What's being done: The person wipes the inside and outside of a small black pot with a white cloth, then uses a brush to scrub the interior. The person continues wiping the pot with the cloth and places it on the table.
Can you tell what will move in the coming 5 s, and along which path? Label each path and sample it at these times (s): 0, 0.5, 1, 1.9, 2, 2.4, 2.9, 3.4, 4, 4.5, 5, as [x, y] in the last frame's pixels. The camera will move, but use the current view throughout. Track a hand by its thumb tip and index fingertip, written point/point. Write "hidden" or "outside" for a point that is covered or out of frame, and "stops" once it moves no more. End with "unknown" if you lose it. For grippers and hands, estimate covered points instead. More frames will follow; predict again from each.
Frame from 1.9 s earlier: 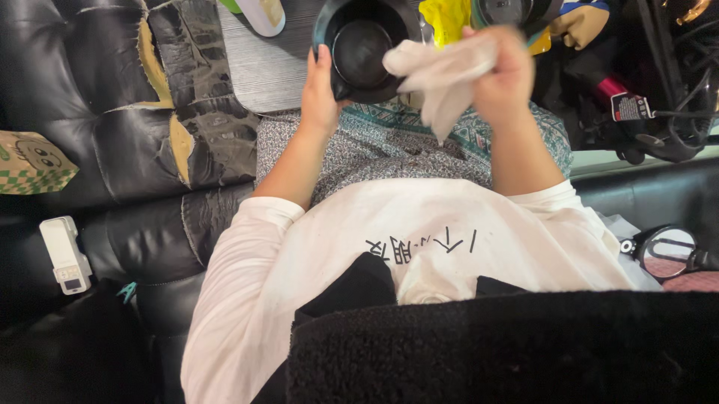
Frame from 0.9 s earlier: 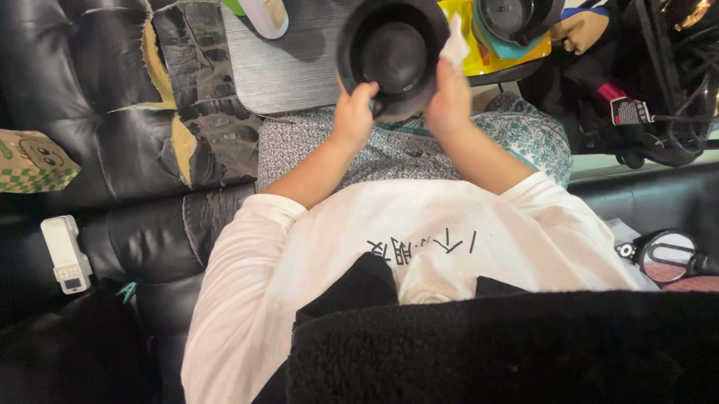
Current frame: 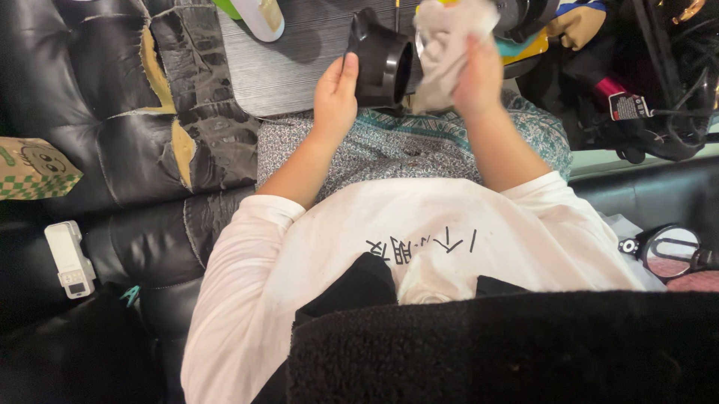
small black pot with spout and handle: [380, 63] [390, 77] [394, 75] [385, 64] [374, 84] [379, 69] [390, 62] [390, 60] [374, 70] [385, 60] [376, 61]
white cloth: [443, 49] [403, 59] [437, 76] [459, 47] [414, 32] [411, 38] [427, 38] [427, 43] [409, 36] [451, 43] [467, 40]
left hand: [351, 56]/[369, 60] [360, 71]/[374, 94] [370, 65]/[383, 72] [376, 77]/[379, 68] [395, 96]/[390, 76] [389, 97]/[385, 85] [376, 79]/[377, 64] [366, 84]/[366, 50] [361, 101]/[369, 61] [354, 97]/[357, 63] [349, 93]/[356, 56]
right hand: [473, 30]/[455, 10] [408, 68]/[399, 32] [441, 36]/[443, 20] [472, 64]/[476, 52] [402, 92]/[416, 78] [412, 85]/[404, 63] [433, 56]/[419, 32] [435, 45]/[416, 27] [406, 70]/[400, 50] [481, 30]/[463, 23] [441, 65]/[454, 36]

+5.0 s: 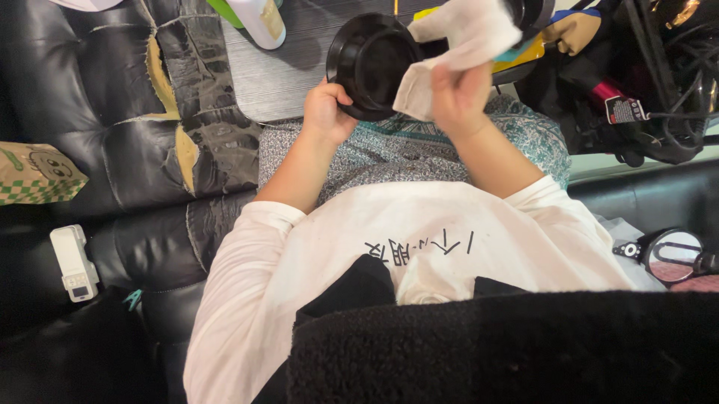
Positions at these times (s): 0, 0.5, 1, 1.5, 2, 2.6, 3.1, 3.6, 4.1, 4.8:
small black pot with spout and handle: [372, 66] [360, 73] [353, 69] [362, 79] [355, 69] [357, 69] [357, 71] [374, 63] [375, 59] [346, 48]
white cloth: [461, 45] [399, 53] [402, 56] [395, 59] [401, 63] [403, 65] [407, 51] [421, 48] [423, 46] [461, 42]
left hand: [346, 98]/[352, 61] [349, 100]/[352, 63] [331, 92]/[336, 55] [347, 101]/[357, 66] [331, 94]/[336, 56] [337, 96]/[340, 57] [343, 100]/[349, 60] [351, 104]/[354, 65] [348, 107]/[351, 68] [319, 87]/[336, 56]
right hand: [435, 70]/[448, 41] [375, 129]/[380, 77] [387, 117]/[398, 92] [380, 134]/[386, 76] [384, 133]/[395, 88] [376, 115]/[398, 84] [370, 128]/[381, 99] [415, 81]/[415, 80] [410, 63]/[411, 35] [541, 21]/outside

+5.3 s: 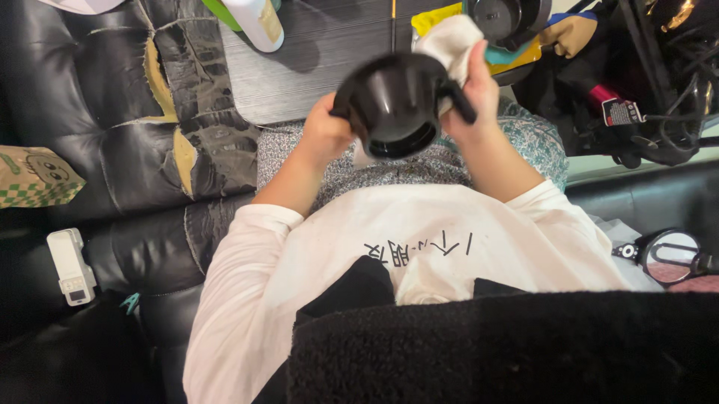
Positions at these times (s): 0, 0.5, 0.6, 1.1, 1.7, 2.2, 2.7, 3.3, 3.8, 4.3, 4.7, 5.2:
small black pot with spout and handle: [393, 103] [323, 30] [315, 25] [313, 23] [316, 29] stops
small black pot with spout and handle: [508, 19] [508, 19] [508, 19] [508, 19] [504, 17] [505, 11] [436, 27] [285, 36] [270, 38] [298, 42] [322, 53] [337, 60]
white cloth: [449, 47] [413, 119] [411, 128] [414, 130] hidden hidden hidden [364, 112] [370, 64] [355, 58] stops
black-handled brush with gold ferrule: [393, 25] [393, 25] [393, 25] [393, 25] [393, 25] [393, 25] [393, 25] [393, 25] [393, 25] [393, 25] [362, 13] [463, 31]
left hand: [348, 133]/[363, 108] [329, 68]/[334, 61] [319, 62]/[326, 57] [311, 57]/[317, 46] [335, 88]/[332, 57] [342, 93]/[337, 64] [380, 64]/[371, 25] [252, 61]/[271, 53] [241, 65]/[260, 54] [268, 69]/[280, 62] [291, 74]/[303, 64] [304, 75]/[316, 60]
right hand: [486, 41]/[439, 33] [439, 84]/[410, 88] [432, 92]/[404, 100] [445, 85]/[417, 103] [479, 53]/[501, 36] [495, 34]/[501, 29] [438, 66]/[438, 62] [374, 105]/[370, 75] [382, 52]/[393, 34] [396, 38]/[390, 31] [377, 40]/[396, 26] [433, 1]/outside

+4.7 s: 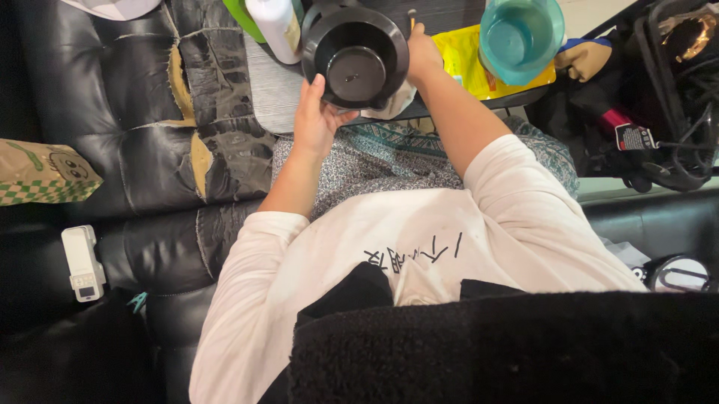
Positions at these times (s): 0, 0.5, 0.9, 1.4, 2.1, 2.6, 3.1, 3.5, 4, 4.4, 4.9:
small black pot with spout and handle: [355, 58] [370, 65] [407, 76] [429, 88] [432, 92] [431, 102] [433, 99] [432, 102] [431, 103] stops
black-handled brush with gold ferrule: [412, 22] [485, 40] [589, 64] [485, 107] [471, 129] [500, 105] [500, 111] [525, 92] [520, 101] [497, 123] [491, 122]
left hand: [317, 77]/[328, 68] [330, 79]/[341, 65] [366, 92]/[373, 74] [396, 115]/[387, 75] [394, 117]/[389, 79] [398, 123]/[394, 84] [399, 123]/[394, 82] [401, 126]/[393, 83] [391, 118]/[395, 86] [375, 105]/[390, 83] [371, 95]/[390, 82]
right hand: [398, 49]/[417, 36] [455, 13]/[458, 9] [564, 26]/[549, 24] [448, 92]/[462, 94] [437, 111]/[449, 115] [458, 93]/[462, 103] [469, 90]/[474, 99] [487, 73]/[491, 81] [468, 82]/[474, 89] [453, 107]/[461, 116] [445, 116]/[455, 124]

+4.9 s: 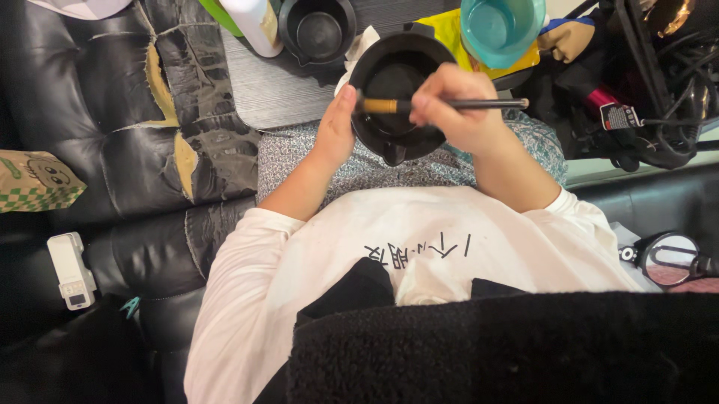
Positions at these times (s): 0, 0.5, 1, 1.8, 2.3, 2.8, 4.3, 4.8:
small black pot with spout and handle: [402, 94] [398, 91] [376, 67] [357, 55] [362, 59] [366, 63] [392, 79] [390, 77]
black-handled brush with gold ferrule: [440, 104] [444, 110] [458, 113] [476, 88] [486, 94] [463, 108] [434, 85] [423, 93]
left hand: [346, 88]/[366, 74] [341, 86]/[362, 69] [326, 77]/[332, 49] [310, 74]/[308, 40] [311, 80]/[312, 43] [314, 79]/[317, 48] [342, 88]/[349, 62] [336, 89]/[348, 63]
right hand: [419, 105]/[430, 112] [418, 110]/[427, 118] [426, 115]/[439, 125] [451, 68]/[460, 87] [454, 67]/[461, 81] [443, 85]/[456, 101] [416, 77]/[431, 79] [403, 99]/[413, 95]

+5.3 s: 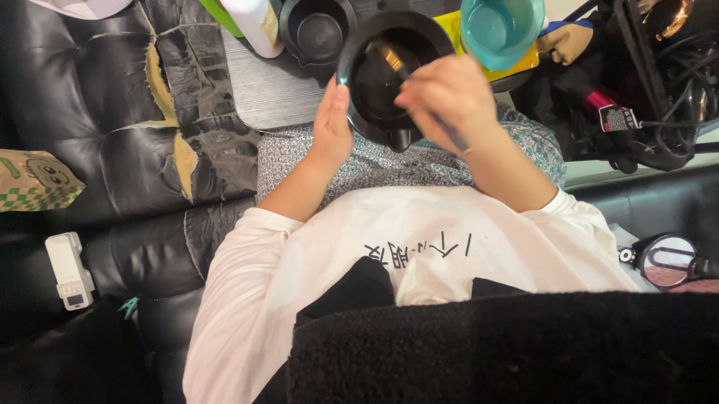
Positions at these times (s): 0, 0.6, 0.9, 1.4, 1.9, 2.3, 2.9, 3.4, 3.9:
black-handled brush with gold ferrule: [425, 99] [421, 128] [428, 123] [441, 122] [452, 117] [440, 119] [469, 89] [469, 110] [465, 109]
left hand: [340, 88]/[353, 62] [336, 90]/[352, 63] [349, 96]/[361, 67] [353, 99]/[364, 65] [354, 101]/[364, 62] [353, 101]/[362, 56] [347, 94]/[350, 51] [360, 97]/[353, 51] [368, 102]/[359, 55]
right hand: [403, 98]/[410, 90] [403, 139]/[407, 126] [406, 127]/[413, 119] [416, 118]/[423, 123] [426, 110]/[427, 120] [418, 106]/[432, 121] [442, 74]/[462, 90] [437, 95]/[457, 100] [437, 93]/[463, 103]

